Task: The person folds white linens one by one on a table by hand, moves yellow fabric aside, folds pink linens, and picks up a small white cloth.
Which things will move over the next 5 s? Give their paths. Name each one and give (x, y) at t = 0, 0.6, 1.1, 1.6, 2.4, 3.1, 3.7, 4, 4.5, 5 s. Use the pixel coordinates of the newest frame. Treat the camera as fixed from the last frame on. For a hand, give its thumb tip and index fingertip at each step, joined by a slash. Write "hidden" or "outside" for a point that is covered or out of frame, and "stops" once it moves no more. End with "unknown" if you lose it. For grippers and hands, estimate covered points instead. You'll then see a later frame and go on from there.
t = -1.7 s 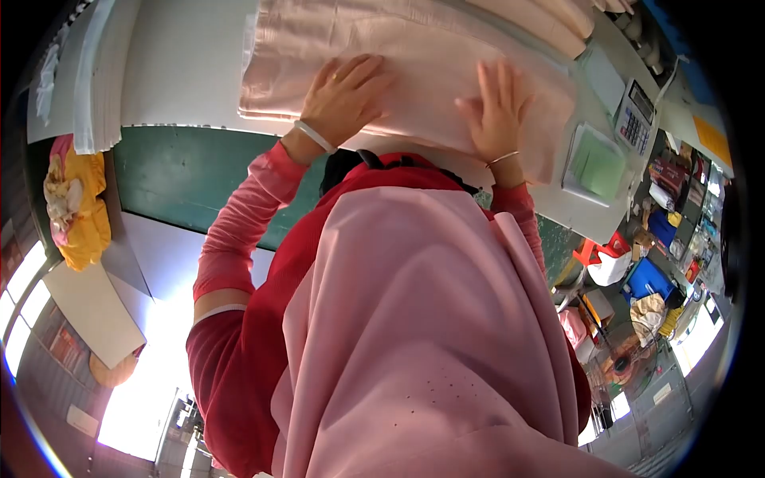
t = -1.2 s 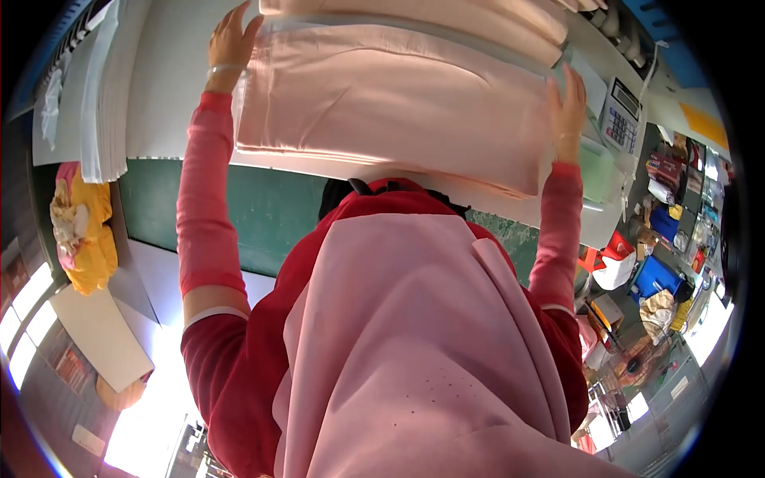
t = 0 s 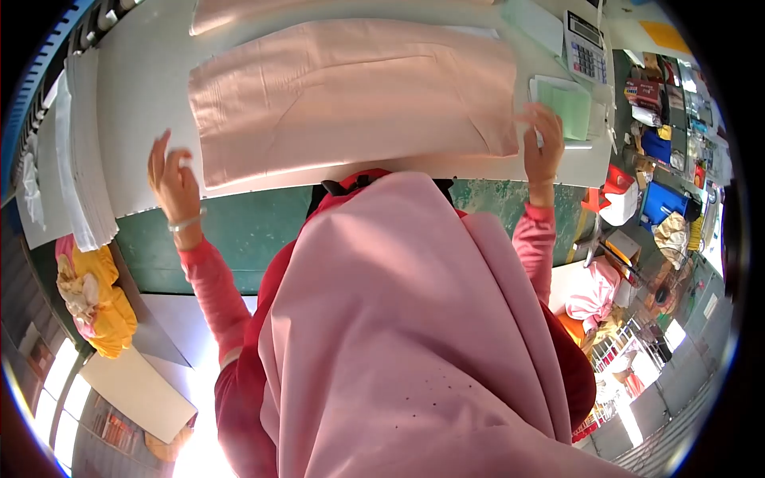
folded pink linen: hidden (347, 1) (343, 2) (354, 58) (358, 92) (361, 93) (361, 93) hidden hidden hidden
folded pink linen: hidden hidden hidden hidden hidden outside (368, 51) (370, 88) (376, 86) (376, 86)
left hand: (179, 165)/(187, 158) (215, 55)/(191, 38) (200, 20)/(197, 13) (122, 137)/(134, 128) (229, 80)/(199, 65) (206, 4)/(207, 3) (146, 147)/(149, 138) (204, 134)/(185, 109) (219, 70)/(185, 60) (227, 5)/(229, 5)
right hand: (532, 129)/(524, 114) (495, 52)/(509, 31) (494, 10)/(500, 3) (556, 121)/(557, 111) (485, 80)/(508, 59) outside (553, 116)/(547, 115) (518, 117)/(537, 101) (507, 58)/(520, 37) outside

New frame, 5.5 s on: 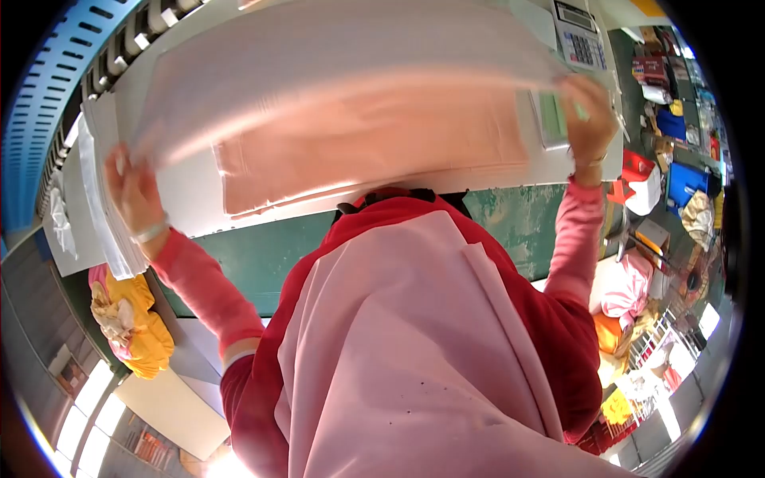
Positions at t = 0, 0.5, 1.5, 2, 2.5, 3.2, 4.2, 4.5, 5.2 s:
folded pink linen: (347, 60) (370, 111) (370, 109) (370, 109) hidden hidden hidden hidden hidden
folded pink linen: hidden hidden outside (363, 68) (375, 113) (371, 113) (382, 113) stops
folded pink linen: hidden hidden hidden hidden hidden hidden (314, 3) outside (372, 43)
left hand: (135, 161)/(124, 146) (253, 122)/(228, 95) (228, 30)/(234, 31) (128, 162)/(133, 145) (212, 189)/(199, 187) (233, 202)/(234, 192) (258, 116)/(218, 98) (251, 29)/(247, 36) (139, 146)/(125, 111)
right hand: (565, 91)/(564, 80) (468, 92)/(463, 64) outside (572, 76)/(572, 83) (520, 143)/(528, 144) (529, 134)/(514, 118) (502, 92)/(514, 67) outside (595, 55)/(586, 42)

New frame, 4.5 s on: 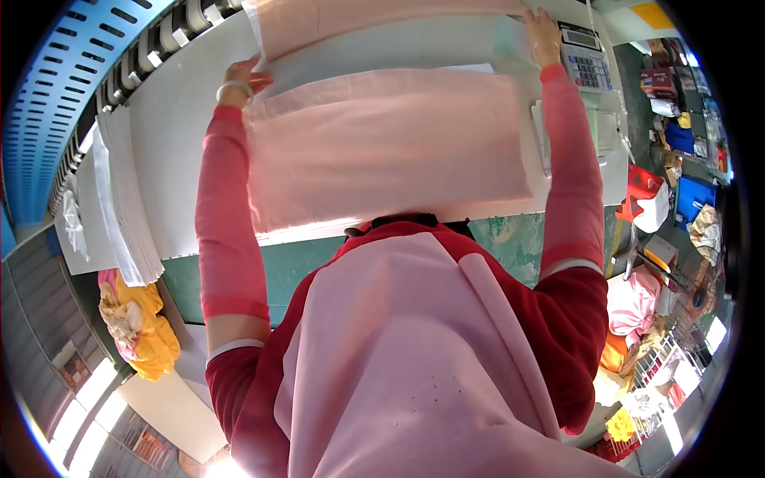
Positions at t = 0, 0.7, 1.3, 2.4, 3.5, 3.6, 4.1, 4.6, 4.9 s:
stack of folded pink linens: (388, 146) (388, 146) (388, 146) (388, 146) (366, 160) (357, 159) (306, 183) (221, 207) (164, 191)
folded pink linen: (382, 14) (366, 88) (368, 158) (383, 149) hidden hidden hidden hidden hidden
folded pink linen: hidden hidden hidden outside (364, 157) (353, 160) (281, 204) (211, 215) (159, 189)
left hand: (259, 56)/(255, 62) (152, 180)/(138, 146) (352, 190)/(347, 151) (253, 38)/(255, 40) (231, 222)/(231, 221) (237, 221)/(236, 223) (238, 257)/(246, 248) (221, 297)/(226, 280) (191, 277)/(192, 265)
right hand: (516, 15)/(529, 10) (595, 85)/(586, 70) (426, 176)/(418, 136) (522, 30)/(506, 20) (517, 188)/(526, 184) (511, 193)/(521, 181) (481, 150)/(479, 140) (288, 90)/(290, 83) (138, 79)/(140, 77)

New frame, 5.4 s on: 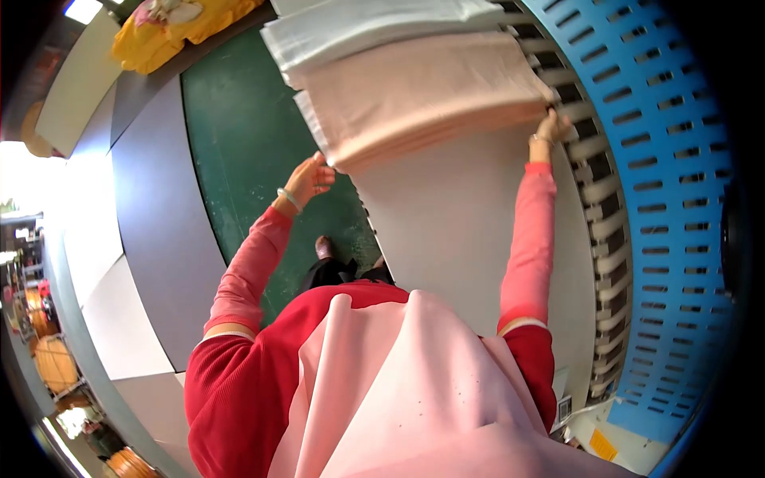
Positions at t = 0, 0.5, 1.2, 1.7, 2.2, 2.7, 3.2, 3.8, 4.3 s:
stack of folded pink linens: (421, 96) (441, 36) stops
folded pink linen: (421, 90) (441, 36) stops
small white cloth: outside outside outside outside outside outside outside (132, 188) (207, 291)
left hand: (315, 154)/(327, 160) (167, 145)/(185, 138) unknown
right hand: (552, 109)/(565, 116) (401, 6)/(415, 0) outside outside outside outside (150, 3)/(158, 3) (100, 234)/(101, 235) (140, 317)/(144, 314)

